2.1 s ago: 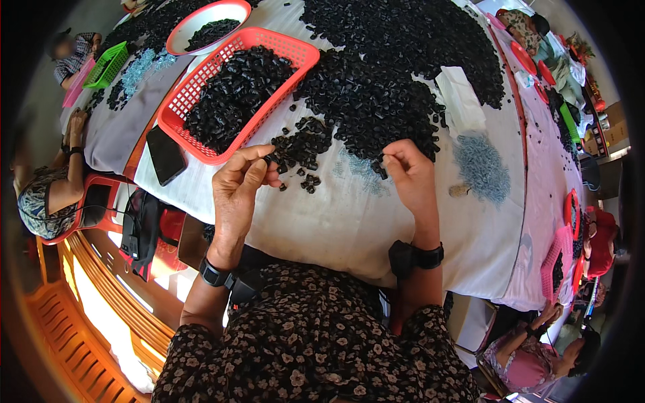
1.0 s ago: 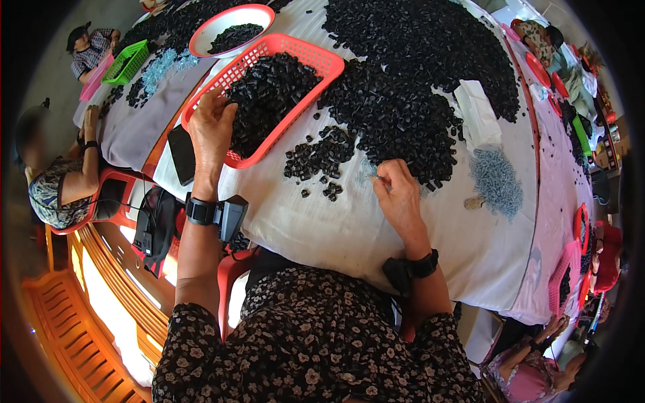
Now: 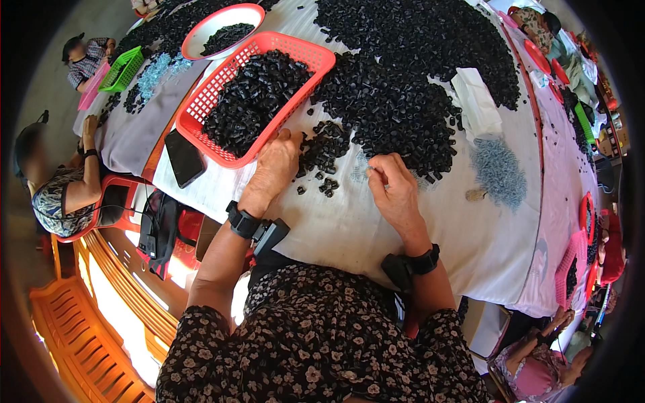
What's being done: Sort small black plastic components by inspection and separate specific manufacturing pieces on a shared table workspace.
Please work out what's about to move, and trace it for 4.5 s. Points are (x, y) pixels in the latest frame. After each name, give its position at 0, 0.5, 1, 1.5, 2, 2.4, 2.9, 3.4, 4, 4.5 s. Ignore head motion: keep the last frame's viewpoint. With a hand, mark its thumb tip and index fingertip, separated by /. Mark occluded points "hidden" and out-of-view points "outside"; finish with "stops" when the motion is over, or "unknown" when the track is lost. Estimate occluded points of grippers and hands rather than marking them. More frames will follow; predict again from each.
small black plastic piece: hidden hidden (325, 177) (331, 185) (333, 185) (340, 187) (338, 194) (330, 199) (321, 206) (317, 203)
tiny pale blue pin: hidden hidden (362, 176) (351, 186) (349, 186) (348, 186) hidden hidden hidden hidden
left hand: (288, 152)/(294, 144) (291, 165)/(297, 148) (320, 174)/(328, 158) (331, 191)/(335, 177) (326, 183)/(329, 177) (329, 182)/(334, 182) (332, 196)/(334, 191) (323, 202)/(323, 202) (316, 206)/(317, 205) (308, 202)/(309, 202)
right hand: (372, 171)/(374, 165) (371, 172)/(371, 167) (368, 177)/(367, 169) (356, 185)/(358, 181) (355, 184)/(357, 181) (355, 184)/(358, 183) (348, 192)/(350, 191) (338, 203)/(336, 198) (328, 203)/(332, 201) (326, 201)/(326, 198)

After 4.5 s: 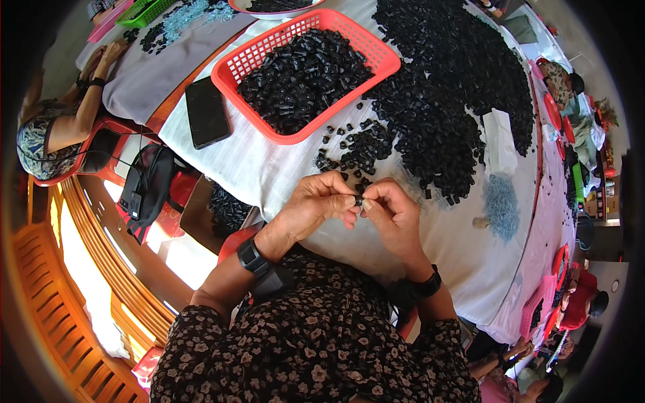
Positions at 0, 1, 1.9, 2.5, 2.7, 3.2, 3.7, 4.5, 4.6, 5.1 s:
small black plastic piece: (358, 200) (349, 208) (344, 185) (346, 188) (346, 186) (347, 180) (348, 174) hidden hidden hidden
left hand: (351, 198)/(350, 198) (342, 207)/(342, 203) (340, 187)/(343, 182) (344, 192)/(342, 188) (341, 194)/(337, 193) (334, 197)/(331, 200) (347, 178)/(352, 171) (301, 69)/(297, 56) (303, 72)/(295, 50) (357, 156)/(371, 154)
right hand: (367, 200)/(367, 197) (340, 141)/(337, 135) (364, 184)/(360, 173) (355, 192)/(355, 180) (342, 205)/(347, 180) (338, 208)/(340, 195) (365, 195)/(373, 186) (391, 188)/(390, 179) (393, 189)/(392, 178) (394, 184)/(401, 183)

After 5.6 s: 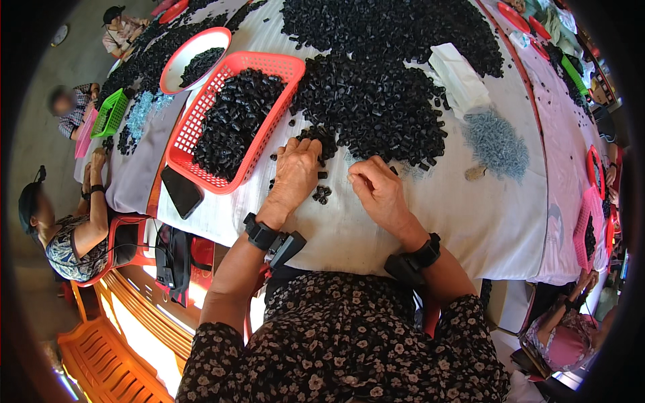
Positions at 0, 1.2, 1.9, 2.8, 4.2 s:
small black plastic piece: hidden (324, 179) (340, 195) (331, 213) (296, 212)
left hand: (310, 164)/(316, 154) (320, 179)/(321, 172) (333, 197)/(337, 193) (327, 214)/(328, 212) (290, 213)/(291, 209)
right hand: (356, 178)/(355, 175) (354, 182)/(357, 179) (348, 191)/(350, 191) (341, 211)/(335, 205) (337, 200)/(336, 192)

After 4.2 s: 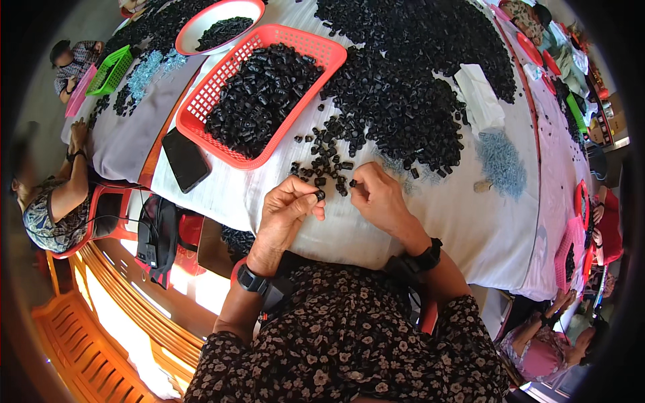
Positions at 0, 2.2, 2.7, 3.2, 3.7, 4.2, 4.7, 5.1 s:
small black plastic piece: (319, 195) (344, 197) (344, 195) (339, 197) (334, 199) (334, 194) hidden hidden
left hand: (312, 196)/(314, 191) (340, 200)/(340, 197) (345, 199)/(341, 195) (343, 197)/(339, 200) (344, 192)/(339, 195) (347, 188)/(346, 190) (342, 196)/(340, 198) (343, 199)/(346, 200)
right hand: (355, 189)/(358, 180) (357, 192)/(355, 186) (357, 193)/(353, 187) (348, 205)/(347, 184) (350, 202)/(347, 185) (347, 195)/(351, 172) (346, 205)/(347, 190) (346, 206)/(346, 182)

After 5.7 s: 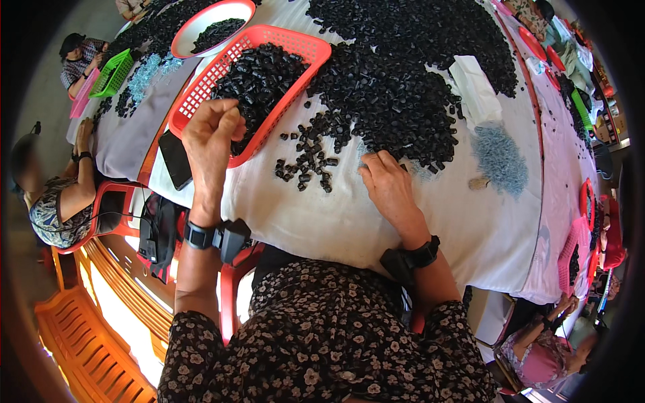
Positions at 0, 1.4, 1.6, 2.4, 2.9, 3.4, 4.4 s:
tiny pale blue pin: hidden (362, 161) (358, 164) (344, 185) (346, 186) (349, 182) (341, 188)
left hand: (233, 109)/(236, 103) (304, 173)/(303, 164) (307, 170)/(304, 162) (327, 179)/(333, 181) (332, 191)/(338, 181) (326, 186)/(333, 178) (330, 198)/(333, 186)
right hand: (365, 171)/(367, 162) (367, 165)/(369, 160) (363, 168)/(366, 162) (350, 182)/(353, 180) (351, 181)/(354, 180) (354, 179)/(353, 174) (347, 184)/(351, 182)

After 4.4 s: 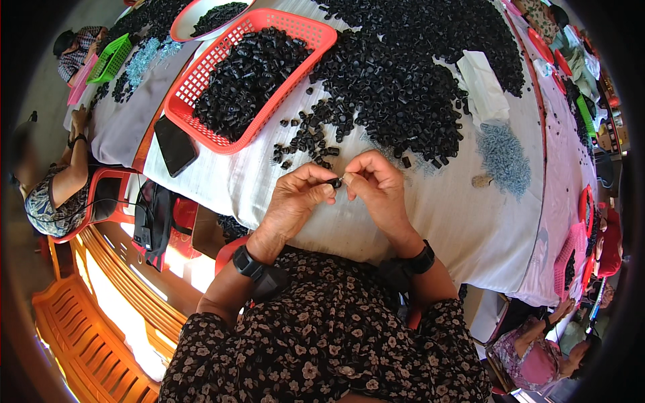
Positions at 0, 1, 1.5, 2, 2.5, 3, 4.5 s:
small black plastic piece: (336, 182) (331, 195) (324, 196) (322, 224) (309, 214) (304, 183) hidden
left hand: (329, 189)/(333, 176) (330, 201)/(330, 193) (323, 200)/(322, 193) (319, 230)/(318, 221) (303, 220)/(304, 212) (299, 187)/(300, 182) (319, 187)/(313, 189)
right hand: (348, 175)/(352, 173) (339, 191)/(342, 188) (337, 197)/(334, 191) (328, 221)/(337, 217) (319, 177)/(310, 168) (327, 171)/(321, 169) (327, 194)/(323, 179)

